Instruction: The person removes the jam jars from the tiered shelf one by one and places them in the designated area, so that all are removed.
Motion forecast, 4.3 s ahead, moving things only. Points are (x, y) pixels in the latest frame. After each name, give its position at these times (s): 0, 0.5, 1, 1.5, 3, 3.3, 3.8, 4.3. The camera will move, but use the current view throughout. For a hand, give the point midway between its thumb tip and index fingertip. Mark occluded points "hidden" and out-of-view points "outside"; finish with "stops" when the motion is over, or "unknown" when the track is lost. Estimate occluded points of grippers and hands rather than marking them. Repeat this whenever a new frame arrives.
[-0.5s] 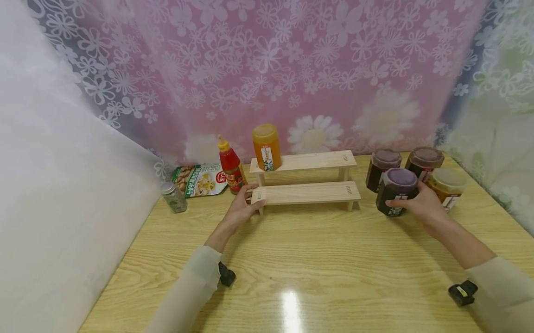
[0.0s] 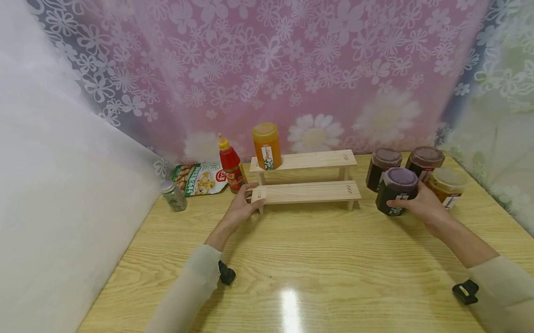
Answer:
right hand: (399, 189) (403, 184) (403, 171) (401, 157) (300, 152) (290, 151) (274, 149) (273, 147)

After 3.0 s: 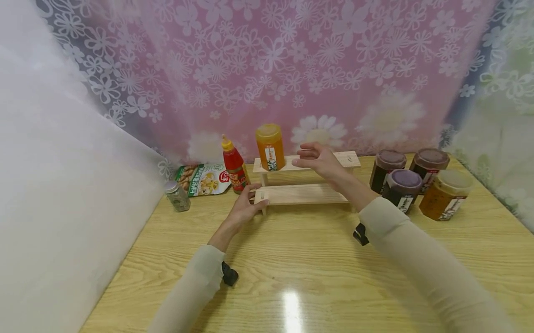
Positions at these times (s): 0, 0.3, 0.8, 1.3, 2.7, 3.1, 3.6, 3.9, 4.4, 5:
orange jam jar with yellow lid: (270, 147) (270, 147) (270, 147) (272, 147) (303, 159) (317, 170) (354, 183) (372, 193) (398, 208) (423, 219)
right hand: (303, 154) (293, 153) (277, 150) (276, 148) (304, 162) (317, 172) (355, 185) (372, 194) (398, 207) (423, 218)

